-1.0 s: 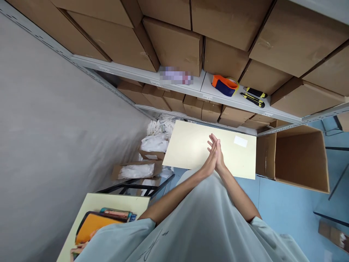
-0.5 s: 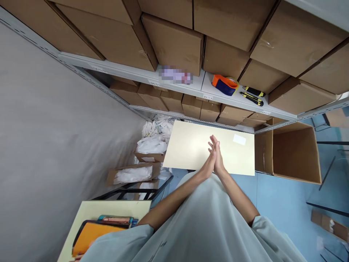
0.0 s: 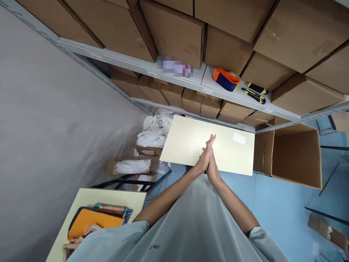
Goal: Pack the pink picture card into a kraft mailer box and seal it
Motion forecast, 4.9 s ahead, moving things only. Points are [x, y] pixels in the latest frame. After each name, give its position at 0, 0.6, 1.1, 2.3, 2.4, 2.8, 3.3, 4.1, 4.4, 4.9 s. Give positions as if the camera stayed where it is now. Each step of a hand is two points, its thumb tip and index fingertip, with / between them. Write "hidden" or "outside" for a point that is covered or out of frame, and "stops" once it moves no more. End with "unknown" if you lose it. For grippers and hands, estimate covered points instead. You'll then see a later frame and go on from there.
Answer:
pink picture card: hidden hidden hidden outside outside outside [174, 199] [225, 147] [220, 141] [215, 148]
left hand: [210, 142]/[217, 135] [211, 158]/[208, 149] outside/[130, 245] outside outside outside [161, 210]/[166, 197] [220, 151]/[216, 146] [214, 145]/[211, 140] [205, 145]/[208, 143]
right hand: [215, 148]/[205, 141] [217, 145]/[209, 142] [137, 234]/[141, 219] unknown

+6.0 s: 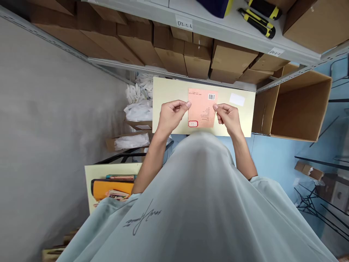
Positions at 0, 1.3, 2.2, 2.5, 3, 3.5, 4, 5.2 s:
pink picture card: [202, 108] [213, 108] [188, 108] [196, 98] [198, 113] [166, 99] [164, 90] [164, 90]
left hand: [193, 102]/[188, 111] [217, 125]/[217, 119] [198, 116]/[199, 109] [189, 102]/[189, 102] [185, 111]/[182, 107] [161, 109]/[160, 103] [153, 102]/[150, 99] outside
right hand: [212, 102]/[213, 112] [208, 104]/[200, 103] [183, 124]/[175, 121] [202, 106]/[202, 101] [205, 111]/[204, 107] [171, 106]/[173, 103] [172, 102]/[174, 100] outside

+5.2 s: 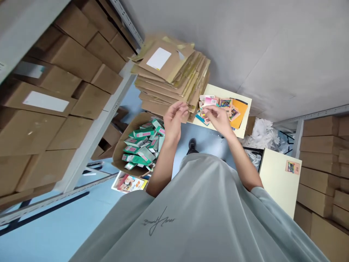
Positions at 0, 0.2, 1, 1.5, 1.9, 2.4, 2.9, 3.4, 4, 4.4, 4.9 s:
kraft mailer box with white label: [162, 59] [162, 59] [156, 58] [195, 77] [289, 158] [310, 208] [295, 203] [301, 208] [305, 211] [308, 212] [304, 210]
left hand: [184, 107]/[182, 102] [159, 88]/[159, 86] [150, 81]/[154, 84] [182, 96]/[183, 96] [269, 153]/[264, 147] [298, 187]/[296, 181] [287, 182]/[288, 185] [299, 192]/[300, 192] [289, 193]/[297, 196] [292, 193]/[297, 191] [296, 196]/[293, 192]
right hand: [201, 109]/[201, 111] [169, 84]/[173, 89] [165, 77]/[167, 81] [204, 111]/[205, 122] [301, 194]/[300, 191] [298, 229]/[294, 227] [289, 217]/[282, 215] [284, 217]/[284, 216] [296, 220]/[292, 217] [310, 230]/[301, 221] [293, 216]/[290, 213]

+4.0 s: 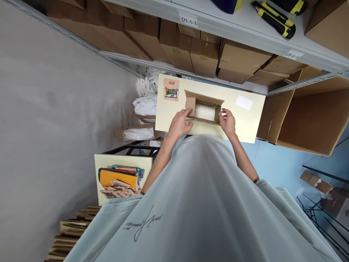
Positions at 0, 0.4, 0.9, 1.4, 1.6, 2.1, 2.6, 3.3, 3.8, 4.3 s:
kraft mailer box with white label: [204, 109] [204, 112] [204, 113] [205, 119] [205, 115] [204, 114] [204, 113] [201, 111] stops
orange and blue tape dispenser: [227, 6] [227, 6] [227, 6] [227, 6] [227, 6] [227, 6] [227, 6] outside [209, 20] [185, 101]
left hand: [190, 123]/[193, 109] [191, 114]/[190, 103] [194, 110]/[193, 106] [194, 118]/[193, 115] [194, 117]/[193, 113] [192, 114]/[192, 113] [191, 114]/[191, 113] [202, 9]/[208, 9] [192, 78]/[189, 66] [186, 125]/[183, 118]
right hand: [220, 113]/[220, 110] [226, 104]/[223, 101] [216, 115]/[216, 111] [214, 124]/[216, 120] [215, 120]/[216, 117] [216, 120]/[216, 117] [215, 120]/[217, 118] outside [203, 47]/[206, 40] [180, 114]/[179, 110]

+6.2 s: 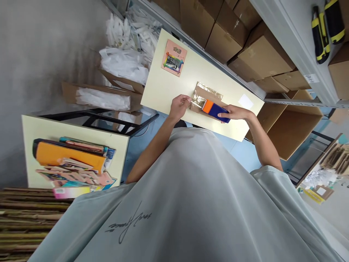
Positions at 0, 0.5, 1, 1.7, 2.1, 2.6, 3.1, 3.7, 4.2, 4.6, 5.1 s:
kraft mailer box with white label: [206, 98] [206, 98] [206, 98] [206, 98] [206, 98] [206, 98] [206, 98] [206, 98] [207, 103] [208, 105] [219, 90]
orange and blue tape dispenser: [216, 111] [212, 109] [212, 110] [239, 124] [232, 120] [237, 115] outside [276, 7] stops
left hand: [193, 97]/[189, 100] [193, 96]/[189, 97] [206, 119]/[204, 87] [207, 116]/[201, 91] [208, 115]/[201, 90] [211, 119]/[205, 89] [291, 63]/[308, 24] [210, 86]/[202, 72] [208, 106]/[198, 96] [202, 102]/[197, 95] [194, 103]/[196, 98]
right hand: [215, 117]/[220, 118] [210, 115]/[217, 116] [210, 115]/[216, 117] [243, 130]/[246, 132] [233, 126]/[236, 126] [236, 121]/[237, 121] [292, 10]/[296, 4] [275, 50]/[284, 35] unknown

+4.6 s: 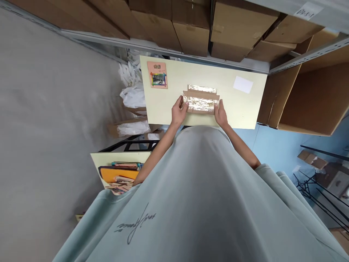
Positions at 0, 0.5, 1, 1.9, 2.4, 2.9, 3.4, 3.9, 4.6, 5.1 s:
kraft mailer box with white label: [201, 100] [203, 81] [202, 93] [201, 95] [202, 97] stops
left hand: [189, 101]/[185, 96] [183, 104]/[184, 99] [182, 97]/[184, 92] [182, 102]/[183, 98] [183, 106]/[184, 102] [183, 107]/[184, 103] [183, 108]/[184, 103] [183, 110]/[183, 105] [183, 110]/[184, 107] [183, 107]/[183, 104]

